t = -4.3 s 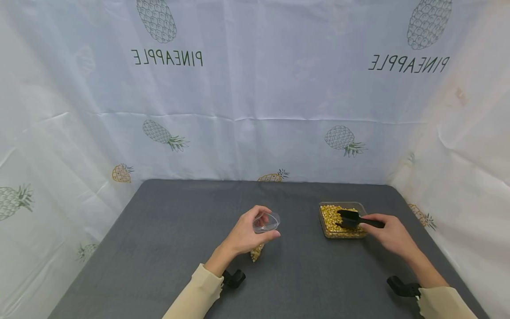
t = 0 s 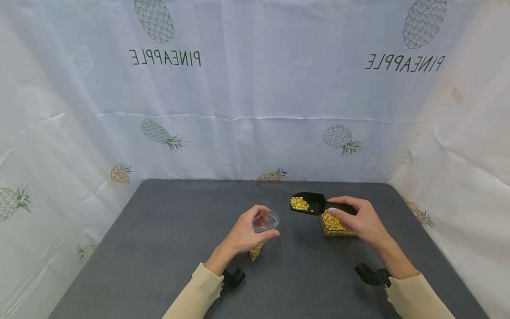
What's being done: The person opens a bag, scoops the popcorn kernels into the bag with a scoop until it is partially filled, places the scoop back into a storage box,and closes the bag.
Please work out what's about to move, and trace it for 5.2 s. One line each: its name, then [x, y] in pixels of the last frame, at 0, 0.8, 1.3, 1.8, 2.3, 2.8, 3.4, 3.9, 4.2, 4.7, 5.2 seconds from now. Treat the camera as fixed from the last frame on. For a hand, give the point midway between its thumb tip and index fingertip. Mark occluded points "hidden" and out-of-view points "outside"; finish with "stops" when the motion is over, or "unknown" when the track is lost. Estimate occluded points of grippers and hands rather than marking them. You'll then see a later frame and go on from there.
black plastic scoop: [314, 204] [296, 204] [289, 210] [286, 214] [285, 216] [283, 216] [282, 215] [281, 214] [283, 214] [293, 212] [301, 212]
right hand: [331, 209] [312, 209] [304, 214] [300, 217] [298, 218] [295, 217] [293, 217] [293, 217] [294, 217] [307, 215] [317, 215]

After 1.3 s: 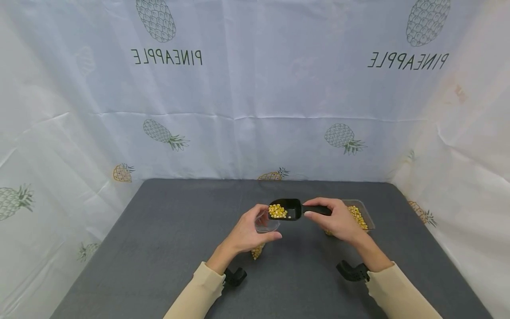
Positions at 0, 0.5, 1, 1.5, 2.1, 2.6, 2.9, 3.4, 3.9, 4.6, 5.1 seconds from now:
black plastic scoop: [291, 209] [288, 213] [287, 216] [285, 216] [284, 214] [283, 213] [285, 213] [295, 211] [303, 211] [306, 212] [314, 211]
right hand: [306, 213] [302, 216] [300, 217] [296, 217] [295, 216] [295, 216] [296, 216] [309, 214] [318, 214] [321, 215] [330, 214]

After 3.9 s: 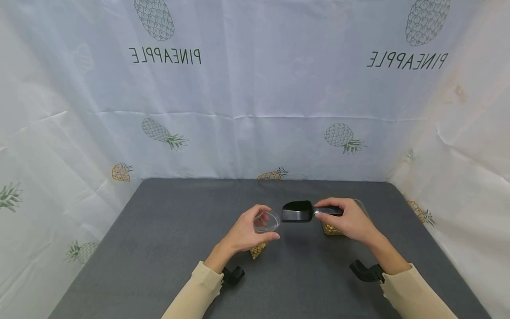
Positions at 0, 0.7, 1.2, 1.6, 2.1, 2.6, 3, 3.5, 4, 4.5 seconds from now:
black plastic scoop: [302, 211] [305, 212] [313, 211] [322, 210] [338, 212] [352, 215] [359, 216] [365, 218] stops
right hand: [318, 214] [320, 214] [329, 214] [339, 214] [354, 215] [367, 218] [374, 218] [380, 221] stops

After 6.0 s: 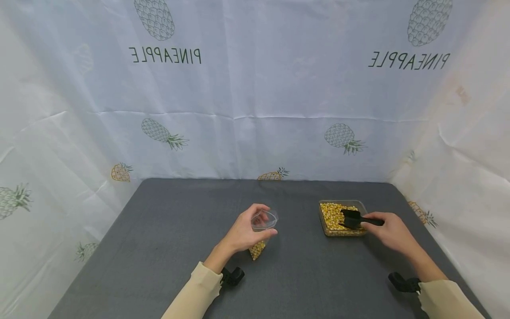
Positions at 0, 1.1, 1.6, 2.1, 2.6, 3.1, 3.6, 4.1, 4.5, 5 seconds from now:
black plastic scoop: [355, 219] [357, 219] [362, 219] [364, 218] [360, 215] [350, 211] [339, 208] [329, 206] [319, 207] [308, 207]
right hand: [364, 224] [366, 223] [374, 223] [378, 222] [377, 220] [365, 217] [354, 213] [345, 210] [335, 211] [322, 210]

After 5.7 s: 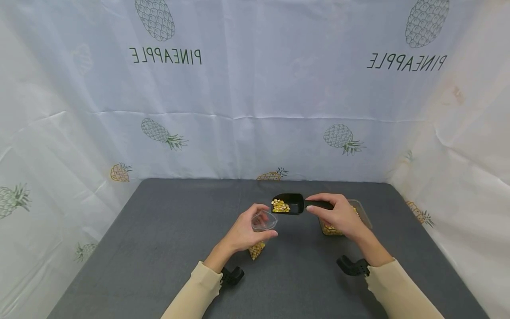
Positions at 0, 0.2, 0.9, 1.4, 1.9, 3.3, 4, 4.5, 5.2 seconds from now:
black plastic scoop: [294, 204] [291, 205] [285, 211] [286, 213] [282, 214] [281, 213] [289, 211] [299, 211] [320, 212]
right hand: [307, 207] [305, 208] [298, 212] [299, 213] [295, 215] [292, 216] [303, 214] [315, 213] [336, 216]

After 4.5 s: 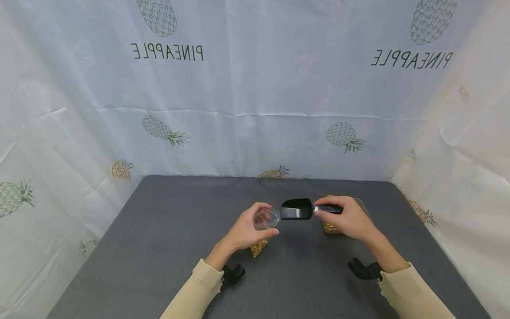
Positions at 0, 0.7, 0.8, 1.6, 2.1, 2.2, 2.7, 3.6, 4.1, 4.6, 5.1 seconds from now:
black plastic scoop: [301, 209] [322, 211] [324, 211] [345, 218] [357, 219] [359, 219] [363, 218] [355, 218] stops
right hand: [317, 212] [338, 215] [340, 215] [361, 221] [373, 221] [375, 222] [378, 220] [367, 223] [361, 222] [355, 221] [360, 221]

